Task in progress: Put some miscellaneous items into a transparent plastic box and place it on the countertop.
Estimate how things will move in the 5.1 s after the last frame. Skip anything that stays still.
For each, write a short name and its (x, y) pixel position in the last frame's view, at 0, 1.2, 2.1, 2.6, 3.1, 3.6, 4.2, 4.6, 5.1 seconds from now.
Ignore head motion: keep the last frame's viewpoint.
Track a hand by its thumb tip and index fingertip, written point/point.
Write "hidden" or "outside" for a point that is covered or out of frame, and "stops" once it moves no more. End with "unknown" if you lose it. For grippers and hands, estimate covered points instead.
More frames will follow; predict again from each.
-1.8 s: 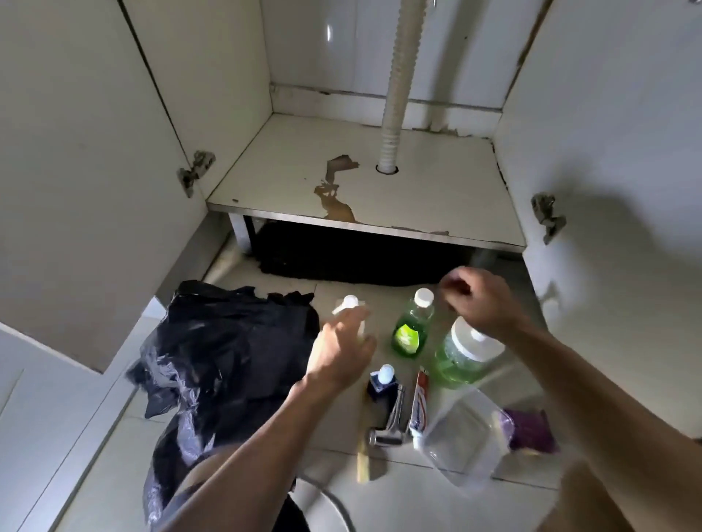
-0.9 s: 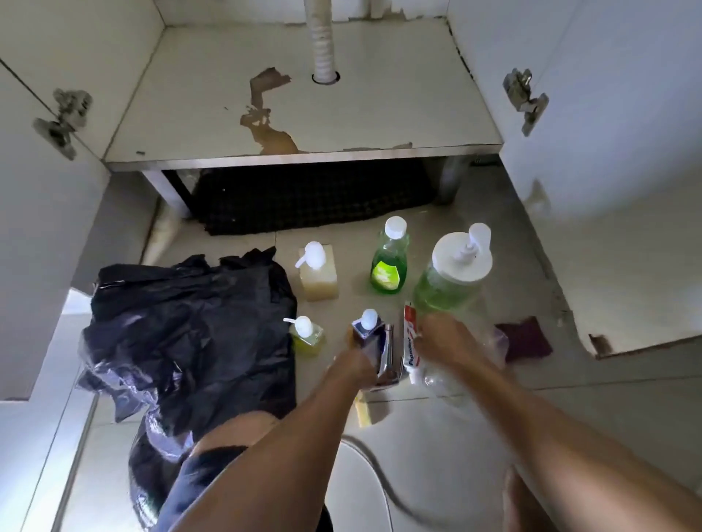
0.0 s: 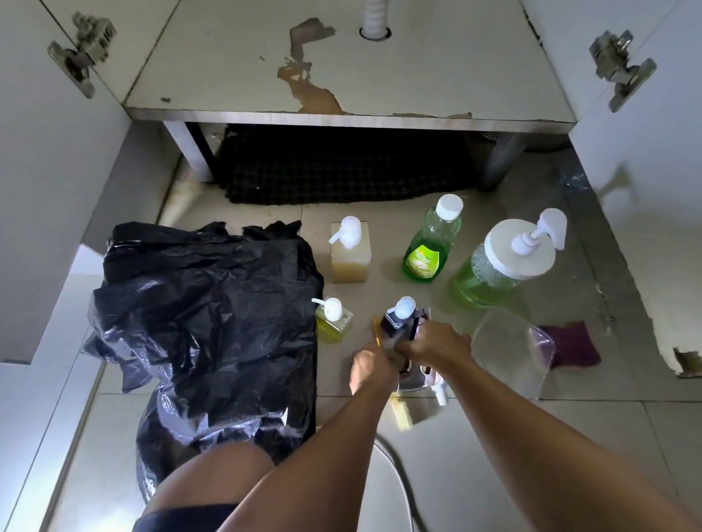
clear plastic box: (511, 353) (511, 353) (511, 391) hidden hidden hidden hidden hidden hidden
red and white toothpaste tube: (433, 367) (518, 367) hidden hidden hidden hidden hidden hidden hidden
yellow toothbrush: (392, 384) (518, 365) hidden hidden hidden hidden hidden hidden hidden
metal razor: (411, 373) (492, 394) (488, 402) (488, 402) (488, 402) (488, 402) hidden hidden hidden
left hand: (390, 361)/(375, 356) (479, 354)/(490, 359) (437, 394)/(442, 406) unknown
right hand: (404, 344)/(415, 336) (518, 364)/(525, 370) (541, 457)/(530, 451) unknown

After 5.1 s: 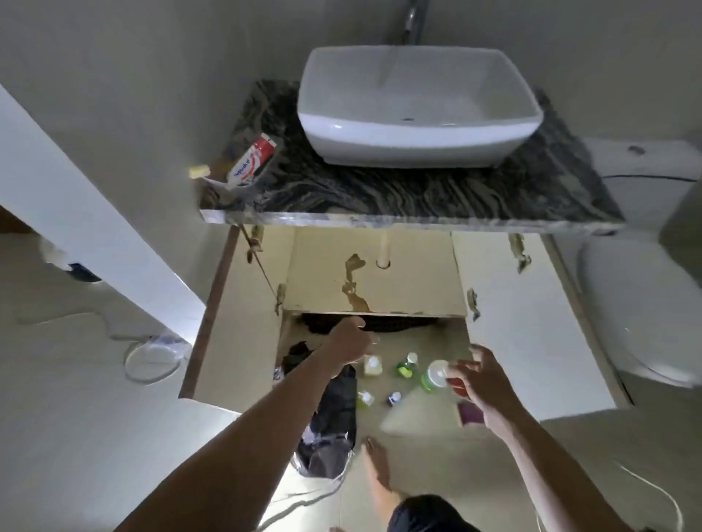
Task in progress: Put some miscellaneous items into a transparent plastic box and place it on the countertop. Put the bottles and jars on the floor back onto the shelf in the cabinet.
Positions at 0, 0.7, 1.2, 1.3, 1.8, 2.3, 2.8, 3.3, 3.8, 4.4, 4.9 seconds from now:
large pump bottle of green soap: (435, 375) (435, 375) (435, 375) (442, 377) (441, 377) (449, 352) (442, 290) (445, 283) (456, 265) stops
left hand: (371, 337)/(364, 326) (466, 415)/(451, 398) (442, 382)/(436, 375) (439, 384)/(435, 376) (440, 387)/(438, 374) (439, 360)/(444, 348) (427, 303)/(434, 283) (430, 301)/(436, 277) (440, 284)/(447, 262) (413, 336)/(418, 326) (400, 402)/(393, 388)
right hand: (448, 367)/(465, 347) (516, 426)/(518, 414) (454, 389)/(456, 378) (453, 389)/(454, 377) (433, 393)/(441, 370) (446, 365)/(447, 348) (438, 304)/(444, 283) (438, 284)/(451, 267) (454, 265)/(466, 252) (432, 339)/(431, 325) (415, 381)/(425, 363)

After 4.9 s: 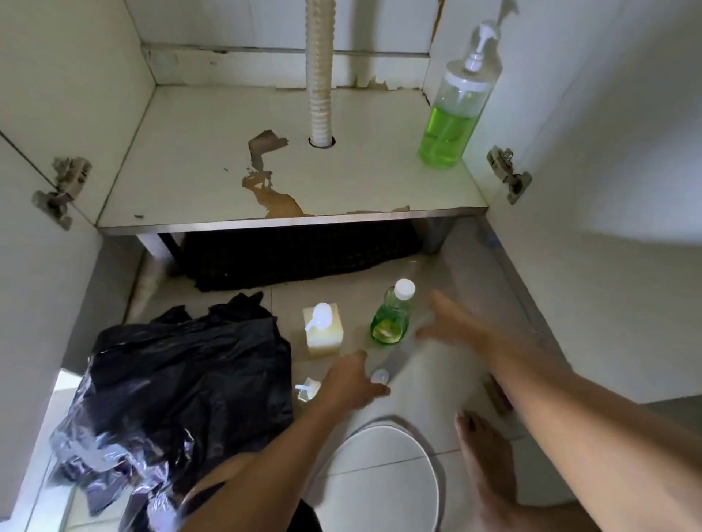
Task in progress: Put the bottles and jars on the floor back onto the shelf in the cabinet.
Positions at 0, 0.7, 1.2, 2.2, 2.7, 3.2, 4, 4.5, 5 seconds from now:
green dish soap bottle: (393, 315) (402, 323) (438, 205) (410, 125) (409, 119) stops
small blue pump bottle: (380, 380) (380, 376) (389, 210) (371, 159) (369, 149) stops
cream square pump bottle: (322, 328) (322, 328) (322, 328) (322, 328) (322, 328) (322, 328) (326, 334) (353, 251) (340, 169)
small yellow pump bottle: (308, 392) (308, 392) (308, 392) (308, 392) (308, 392) (308, 392) (318, 400) (302, 276) (291, 172)
left hand: (388, 389)/(368, 362) (384, 389)/(373, 381) (388, 217)/(381, 210) (373, 169)/(364, 155) (376, 161)/(353, 148) (324, 225)/(321, 232) (309, 411)/(318, 382) (301, 288)/(298, 261) (302, 173)/(285, 148)
right hand: (413, 337)/(425, 301) (401, 318)/(413, 300) (438, 190)/(440, 160) (403, 143)/(407, 113) (402, 141)/(412, 118) (373, 258)/(366, 248) (335, 351)/(333, 316) (363, 260)/(352, 227) (353, 166)/(349, 129)

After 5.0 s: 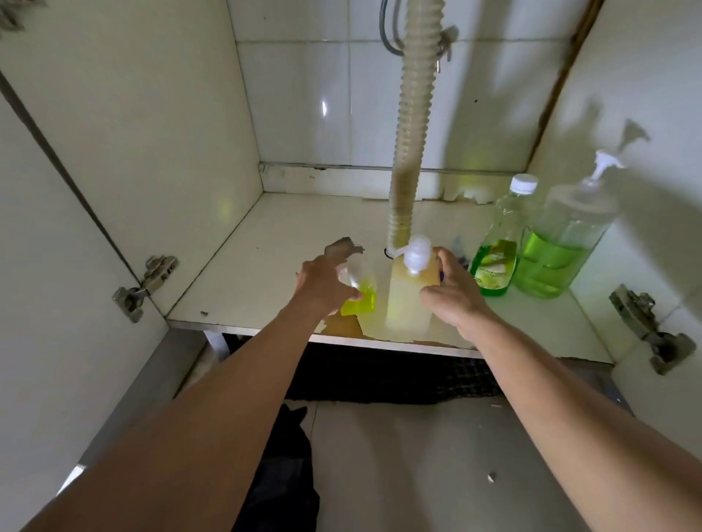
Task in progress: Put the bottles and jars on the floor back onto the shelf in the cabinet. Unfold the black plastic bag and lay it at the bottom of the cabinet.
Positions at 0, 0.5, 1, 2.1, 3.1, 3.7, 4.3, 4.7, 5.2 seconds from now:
cream square pump bottle: (411, 291) (405, 283) (400, 263) (406, 259) stops
small yellow pump bottle: (355, 290) (357, 282) (360, 263) stops
purple and yellow sponge: hidden hidden hidden outside outside (526, 308) (527, 317) (547, 319) (547, 319)
left hand: (366, 293)/(354, 264) (373, 286)/(345, 256) (373, 272)/(346, 248) outside (462, 386)/(451, 326) (451, 391)/(453, 325) (455, 395)/(452, 326) (439, 401)/(436, 349) outside/(145, 478)
right hand: (426, 292)/(426, 250) (395, 284)/(433, 251) (404, 274)/(426, 237) outside outside (526, 325)/(542, 297) (551, 342)/(532, 304) (492, 424)/(492, 394) outside/(290, 510)

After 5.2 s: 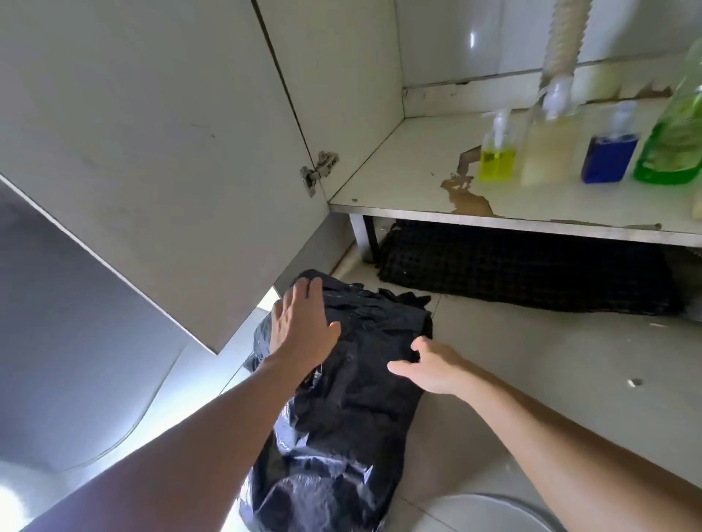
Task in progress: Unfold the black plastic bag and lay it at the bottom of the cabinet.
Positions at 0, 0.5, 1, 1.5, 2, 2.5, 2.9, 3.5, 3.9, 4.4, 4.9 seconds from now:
black plastic bag: (340, 400) (340, 387) (319, 384) (317, 403) (345, 383) (454, 362) (601, 413) outside outside (607, 456) outside
left hand: (338, 315)/(320, 276) (313, 348)/(305, 340) (307, 325)/(287, 329) (306, 290)/(295, 249) (226, 206)/(237, 190) outside (497, 244)/(504, 86) (454, 189)/(470, 192) (665, 181)/outside (463, 224)/(494, 203) (555, 376)/(602, 327)
right hand: (389, 360)/(412, 342) (350, 411)/(373, 403) (345, 355)/(389, 319) (360, 222)/(369, 235) (669, 150)/(682, 200) outside outside outside outside unknown

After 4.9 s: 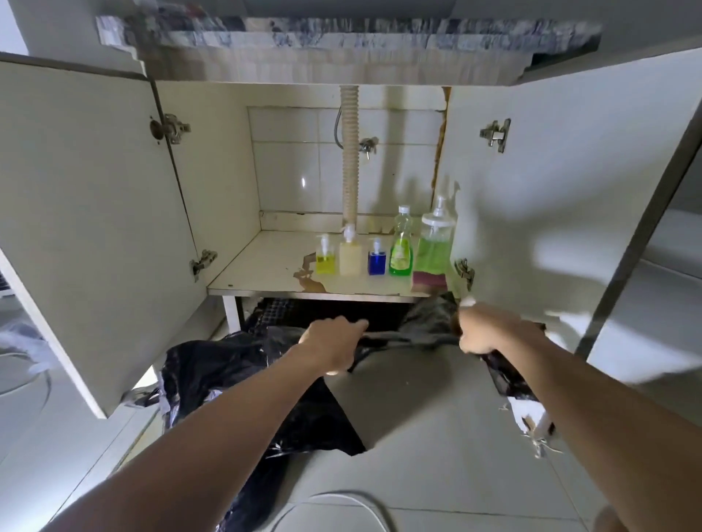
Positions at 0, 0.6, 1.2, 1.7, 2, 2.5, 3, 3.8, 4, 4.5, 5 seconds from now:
black plastic bag: (417, 335) (402, 420) (406, 451) (412, 456) (400, 408) stops
black plastic bag: (252, 400) (252, 400) (252, 400) (252, 400) (252, 400) (184, 417) (175, 413) (252, 317) (294, 317) (390, 369) (401, 380)
left hand: (352, 344)/(366, 323) (360, 474)/(374, 463) (372, 515)/(370, 507) (412, 525)/(388, 526) (289, 384)/(275, 383) (198, 404)/(179, 386) (194, 357)/(195, 353) (294, 274)/(295, 272) (333, 292)/(342, 288) (346, 343)/(350, 316) (338, 311)/(341, 302)
right hand: (471, 340)/(471, 337) (474, 465)/(469, 454) (461, 469)/(453, 462) (439, 455)/(432, 452) (334, 400)/(342, 405) (249, 423)/(278, 415) (223, 381)/(243, 360) (371, 282)/(393, 288) (387, 322)/(416, 327) (435, 313)/(435, 318) (453, 307)/(451, 306)

